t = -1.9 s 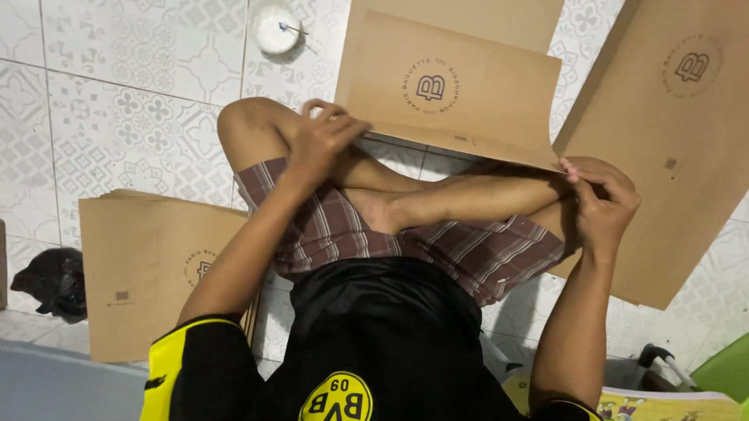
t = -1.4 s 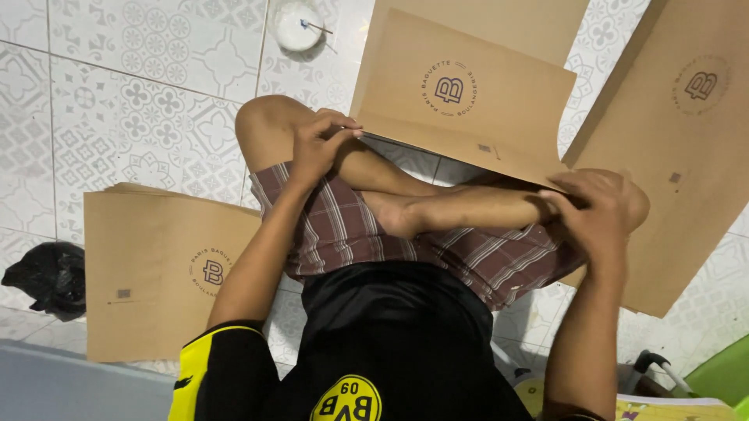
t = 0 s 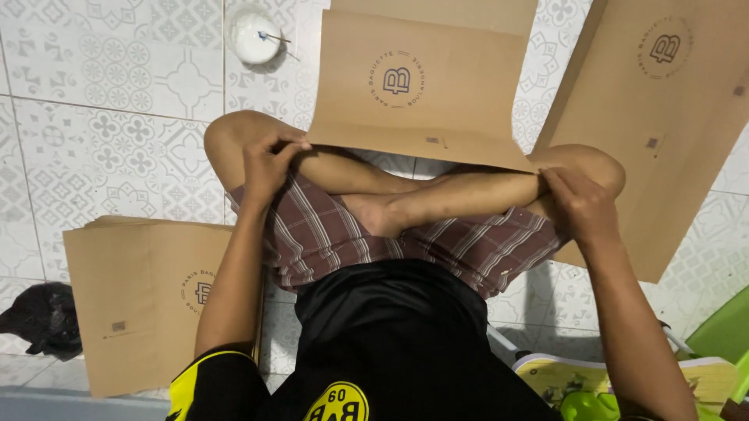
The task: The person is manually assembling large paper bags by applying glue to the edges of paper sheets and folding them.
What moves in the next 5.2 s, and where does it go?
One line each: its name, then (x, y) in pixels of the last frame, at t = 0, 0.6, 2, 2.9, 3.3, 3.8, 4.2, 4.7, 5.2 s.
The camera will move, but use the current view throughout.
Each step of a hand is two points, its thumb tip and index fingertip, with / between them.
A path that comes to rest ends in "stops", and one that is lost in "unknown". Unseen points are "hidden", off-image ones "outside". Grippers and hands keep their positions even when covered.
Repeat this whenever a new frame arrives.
brown paper bag sheet with logo: (418, 96) (428, 69) (427, 21) outside outside outside outside (421, 26) (421, 39)
thin blue-tipped glue brush: (275, 37) (275, 37) (275, 37) (275, 37) (281, 21) (296, 15) (368, 46) (447, 93) (488, 63)
left hand: (305, 144)/(304, 139) (314, 122)/(317, 91) (341, 118)/(337, 98) (216, 26)/(201, 5) (245, 34)/(235, 28) (252, 30)/(234, 24) (314, 80)/(308, 64) (339, 84)/(322, 53) (357, 95)/(328, 62)
right hand: (556, 188)/(546, 167) (519, 140)/(529, 119) (499, 123)/(500, 105) (352, 43)/(352, 37) (283, 31)/(276, 18) (297, 21)/(295, 28) (369, 59)/(364, 62) (449, 110)/(443, 110) (500, 79)/(496, 81)

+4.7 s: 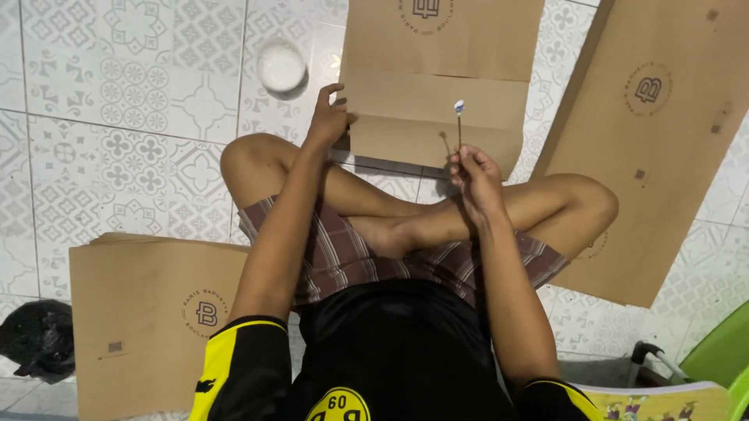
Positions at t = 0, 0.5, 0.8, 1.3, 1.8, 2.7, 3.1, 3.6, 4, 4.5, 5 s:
thin blue-tipped glue brush: (460, 131) (498, 104) (523, 82) (529, 84) (512, 85) (445, 99) (412, 102) (371, 111) (378, 112) (382, 114) (465, 86)
left hand: (356, 118)/(341, 88) (373, 128)/(346, 96) (361, 103)/(342, 92) (355, 102)/(350, 104) (357, 103)/(353, 103) (355, 103)/(352, 100) (360, 110)/(351, 100) (358, 116)/(351, 101) stops
right hand: (464, 150)/(458, 148) (511, 121)/(507, 122) (538, 96)/(532, 96) (541, 95)/(537, 96) (527, 95)/(524, 96) (456, 107)/(456, 108) (417, 111)/(418, 112) (376, 118)/(378, 118) (382, 122)/(384, 120) (385, 124)/(386, 121) (477, 96)/(476, 96)

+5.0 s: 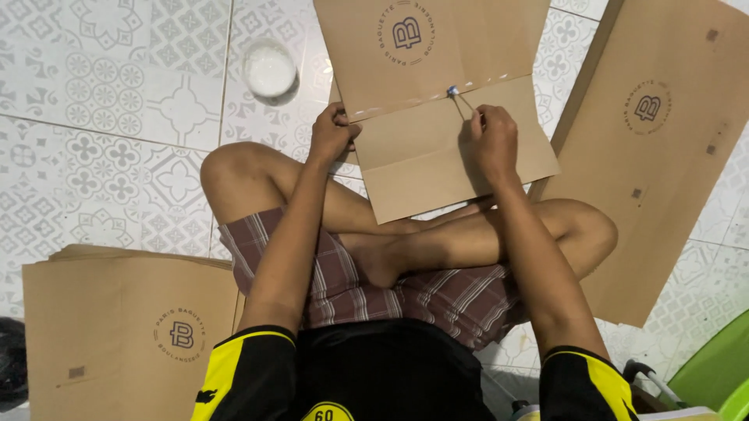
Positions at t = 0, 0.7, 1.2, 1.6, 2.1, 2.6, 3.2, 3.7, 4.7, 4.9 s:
brown paper bag sheet with logo: (438, 89) (442, 91) (440, 91) (438, 95) (435, 95) (434, 93) (435, 93) (436, 93) (463, 102) (462, 103)
thin blue-tipped glue brush: (465, 102) (451, 110) (461, 103) (532, 97) (520, 105) (526, 103) (519, 105) (521, 107) (563, 111) (562, 113)
left hand: (356, 130)/(350, 111) (359, 130)/(354, 115) (354, 123)/(348, 106) (347, 120)/(337, 95) (345, 120)/(335, 94) (344, 121)/(334, 94) (345, 121)/(331, 89) (345, 122)/(332, 89) (375, 123)/(359, 85) (376, 123)/(359, 86)
right hand: (480, 114)/(479, 114) (461, 123)/(460, 123) (472, 115)/(470, 116) (539, 112)/(539, 111) (528, 118)/(526, 118) (537, 116)/(536, 114) (526, 119)/(522, 119) (529, 121)/(529, 115) (576, 122)/(571, 120) (573, 125)/(570, 121)

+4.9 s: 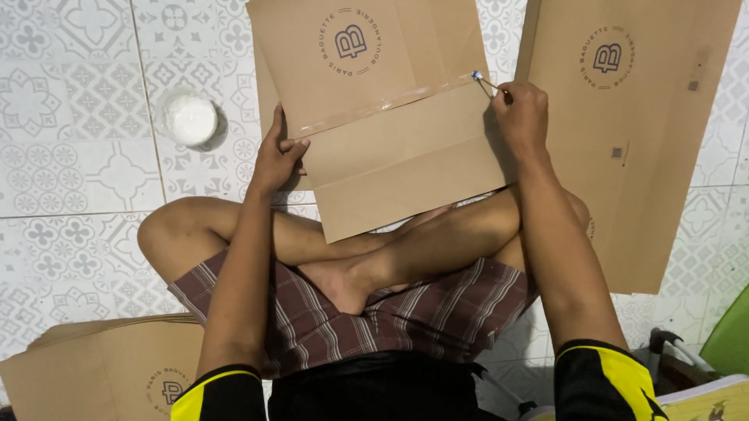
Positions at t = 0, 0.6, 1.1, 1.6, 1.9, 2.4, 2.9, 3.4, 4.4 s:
thin blue-tipped glue brush: (491, 84) (497, 82) (487, 84) (494, 79) (489, 86) (491, 84) (476, 86) (478, 74) (444, 93)
right hand: (506, 95)/(502, 91) (504, 93)/(507, 92) (495, 95)/(497, 89) (503, 90)/(503, 88) (498, 93)/(499, 94) (501, 91)/(501, 92) (487, 95)/(486, 93) (490, 84)/(490, 82) (453, 99)/(452, 97)

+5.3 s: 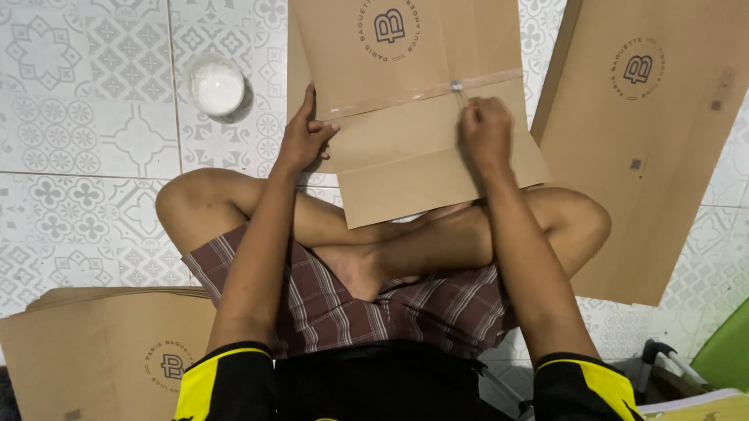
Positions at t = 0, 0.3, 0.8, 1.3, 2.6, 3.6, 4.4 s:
thin blue-tipped glue brush: (463, 97) (487, 93) (451, 93) (425, 103) (434, 105) (444, 103) (409, 107)
right hand: (473, 105)/(469, 105) (494, 103)/(493, 99) (464, 103)/(462, 100) (439, 117)/(430, 120) (442, 121)/(442, 127) (450, 116)/(448, 122) (421, 122)/(420, 120)

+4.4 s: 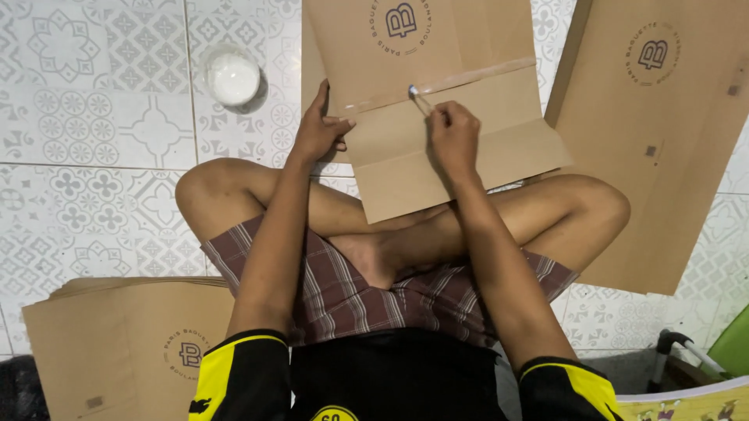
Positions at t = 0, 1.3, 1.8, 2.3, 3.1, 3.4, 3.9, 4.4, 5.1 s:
thin blue-tipped glue brush: (424, 101) (415, 110) (411, 112) (405, 116) (407, 117) (399, 121) (441, 104) (456, 97) (423, 109)
left hand: (351, 124)/(324, 82) (342, 98)/(344, 113) (343, 97)/(344, 112) (343, 102)/(353, 107) (343, 105)/(352, 107) (344, 105)/(353, 107) (340, 105)/(350, 109) (342, 102)/(349, 110) (339, 100)/(340, 94)
right hand: (435, 116)/(434, 114) (421, 126)/(415, 127) (416, 128)/(414, 132) (412, 134)/(410, 133) (414, 133)/(417, 131) (408, 135)/(408, 134) (451, 117)/(447, 117) (464, 109)/(461, 110) (430, 120)/(429, 129)

